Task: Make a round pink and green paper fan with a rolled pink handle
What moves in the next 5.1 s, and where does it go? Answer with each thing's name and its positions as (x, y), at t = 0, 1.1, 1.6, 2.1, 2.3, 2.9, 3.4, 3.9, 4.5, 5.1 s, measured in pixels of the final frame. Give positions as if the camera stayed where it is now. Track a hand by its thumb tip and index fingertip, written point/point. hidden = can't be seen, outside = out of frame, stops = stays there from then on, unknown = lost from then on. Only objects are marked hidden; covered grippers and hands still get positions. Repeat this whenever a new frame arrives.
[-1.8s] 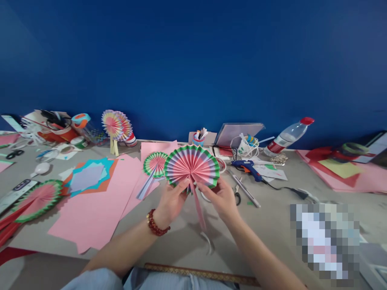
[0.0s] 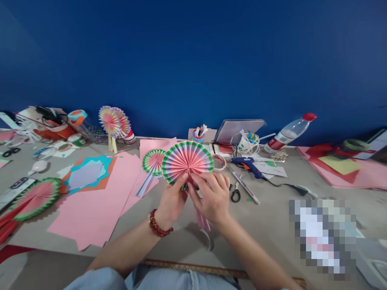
round paper fan with pink handle: (188, 168) (190, 163) (191, 162) (191, 160) (191, 159) (190, 160) (190, 161) (191, 161) (198, 154) (200, 154)
right hand: (192, 182)/(191, 175) (200, 177)/(196, 177) (199, 176)/(196, 176) (197, 173)/(196, 172) (198, 173)/(195, 173) (196, 173)/(194, 173) (194, 172)/(194, 171) (197, 174)/(194, 174) (201, 166)/(202, 167) (202, 166)/(202, 167)

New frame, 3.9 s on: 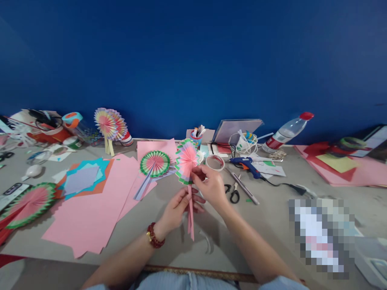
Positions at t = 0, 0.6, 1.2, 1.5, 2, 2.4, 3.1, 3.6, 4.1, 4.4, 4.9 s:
round paper fan with pink handle: (188, 163) (196, 155) (197, 156) (198, 155) (211, 149) (206, 150) (190, 160) (179, 168) (178, 167) (177, 169) (181, 170)
left hand: (193, 196)/(196, 194) (195, 198)/(201, 199) (194, 197)/(198, 198) (193, 195)/(196, 201) (197, 201)/(198, 212) (202, 205)/(204, 206) (193, 194)/(197, 202) (190, 193)/(190, 196) (182, 191)/(180, 190) (180, 187)/(180, 190) (190, 194)/(190, 193)
right hand: (194, 176)/(191, 176) (199, 168)/(200, 168) (199, 168)/(200, 169) (201, 167)/(201, 168) (210, 161)/(211, 162) (207, 163)/(207, 165) (195, 174)/(194, 176) (188, 183)/(186, 184) (192, 183)/(189, 185) (194, 189)/(190, 187) (196, 192)/(193, 196)

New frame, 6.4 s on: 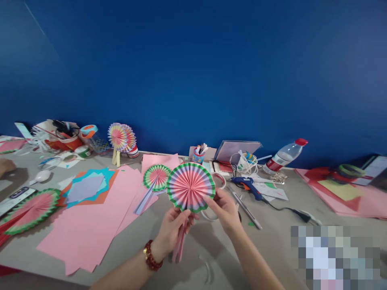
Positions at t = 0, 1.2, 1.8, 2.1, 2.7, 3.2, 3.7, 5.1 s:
round paper fan with pink handle: (190, 188) (187, 185) (206, 173) (197, 175) (205, 177) (205, 182) (204, 182) (186, 175)
round paper fan with lavender handle: (157, 177) (157, 177) (158, 178) (154, 171) (193, 177) (200, 181) (197, 181) (178, 175)
left hand: (190, 209)/(188, 214) (187, 214)/(187, 202) (151, 190)/(149, 193) (146, 188)/(146, 192) (180, 206)/(182, 210) (187, 210)/(189, 212) (189, 209)/(188, 208) (180, 201)/(177, 204)
right hand: (206, 196)/(205, 192) (181, 213)/(181, 220) (202, 196)/(200, 206) (204, 197)/(201, 205) (198, 202)/(197, 206) (191, 209)/(188, 208) (192, 208)/(186, 205) (179, 216)/(177, 215)

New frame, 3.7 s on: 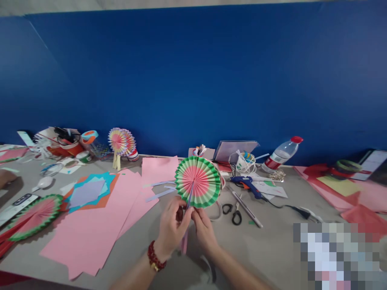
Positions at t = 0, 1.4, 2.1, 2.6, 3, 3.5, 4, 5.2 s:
round paper fan with pink handle: (203, 182) (185, 177) (177, 172) (177, 170) (165, 162) (152, 160) (172, 174) (169, 161)
round paper fan with lavender handle: (195, 181) (176, 176) (169, 172) (170, 171) (158, 163) (147, 160) (167, 175) (167, 166)
left hand: (189, 209)/(188, 208) (180, 201)/(177, 205) (174, 195)/(170, 198) (175, 196)/(172, 197) (163, 188)/(159, 188) (149, 178)/(144, 180) (162, 196)/(159, 199) (166, 191)/(161, 188)
right hand: (192, 208)/(186, 206) (179, 217)/(178, 216) (177, 219)/(176, 219) (180, 217)/(178, 219) (179, 216)/(175, 215) (175, 223)/(175, 225) (184, 210)/(180, 206) (233, 212)/(240, 221)

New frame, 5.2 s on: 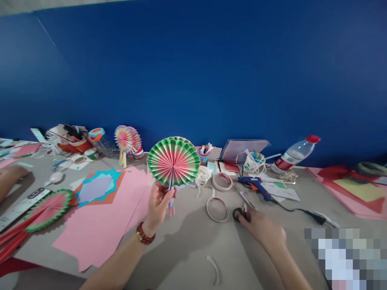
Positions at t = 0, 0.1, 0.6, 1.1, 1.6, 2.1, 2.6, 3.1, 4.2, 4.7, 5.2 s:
round paper fan with pink handle: (175, 160) (176, 158) (169, 159) (180, 162) (202, 174) (199, 176) (197, 178) (197, 177) (167, 163) (157, 164) (161, 165)
round paper fan with lavender handle: (173, 165) (174, 163) (167, 159) (180, 161) (201, 173) (198, 175) (196, 177) (195, 176) (166, 163) (156, 164) (160, 165)
black-handled scissors: (243, 211) (243, 212) (249, 220) (251, 230) (214, 241) (216, 241) (212, 240) (210, 238) (210, 233) (214, 234) (214, 234)
short pink handle offcut: hidden hidden hidden hidden hidden hidden hidden hidden (182, 244) (181, 226) (201, 174)
short pink handle offcut: hidden hidden hidden hidden hidden hidden hidden hidden (189, 241) (184, 225) (203, 174)
left hand: (172, 190)/(166, 186) (172, 189)/(165, 184) (172, 187)/(170, 185) (182, 185)/(179, 182) (201, 198)/(195, 193) (201, 198)/(194, 195) (199, 199)/(194, 196) (199, 199)/(193, 195) (166, 187)/(163, 190) (160, 188)/(156, 192) (162, 190)/(157, 193)
right hand: (240, 212)/(248, 223) (244, 215)/(251, 223) (256, 227)/(261, 233) (251, 238)/(254, 239) (219, 258)/(220, 248) (219, 259)/(223, 249) (216, 254)/(223, 248) (212, 248)/(221, 245) (213, 242)/(213, 237) (184, 222)/(187, 222) (204, 172)/(201, 170)

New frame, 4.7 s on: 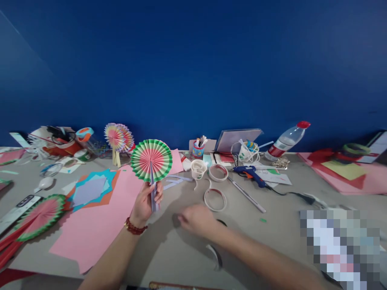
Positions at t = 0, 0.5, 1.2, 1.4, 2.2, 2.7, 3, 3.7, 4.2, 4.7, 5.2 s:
round paper fan with pink handle: (152, 160) (156, 161) (170, 168) (187, 176) (152, 174) (160, 181) stops
round paper fan with lavender handle: (151, 160) (155, 161) (169, 169) (185, 177) (151, 175) (159, 181) stops
black-handled scissors: (220, 225) (220, 225) (220, 225) (220, 225) (220, 225) (220, 225) (220, 225) (196, 214) (211, 200) (216, 203) (220, 206)
small pink paper sheet: (174, 162) (174, 162) (174, 162) (174, 162) (174, 162) (174, 162) (174, 162) (174, 162) (141, 144) (175, 216) (163, 176)
thin white tape ring: (215, 200) (215, 200) (215, 200) (215, 200) (215, 200) (215, 200) (215, 200) (220, 200) (229, 197) (236, 196) (237, 196)
short pink handle offcut: (181, 219) (197, 167) hidden hidden hidden hidden hidden hidden hidden hidden hidden
short pink handle offcut: (183, 217) (199, 166) hidden hidden hidden hidden hidden hidden hidden hidden hidden
left hand: (156, 184)/(153, 188) (159, 186)/(154, 190) (169, 193)/(165, 196) (180, 199)/(176, 198) (146, 191)/(144, 197) (155, 197)/(154, 198) (154, 199)/(152, 192) (137, 174)/(137, 171) (128, 152)/(127, 153) (168, 197)/(166, 196) (147, 169)/(147, 163)
right hand: (183, 215)/(186, 214) (200, 165)/(198, 163) (194, 187)/(194, 166) (195, 181)/(197, 166) (190, 210)/(186, 207) (200, 204)/(196, 204) (206, 213)/(200, 208) (210, 220)/(202, 213) (224, 214)/(210, 206) (221, 208)/(217, 200) (220, 208)/(216, 199)

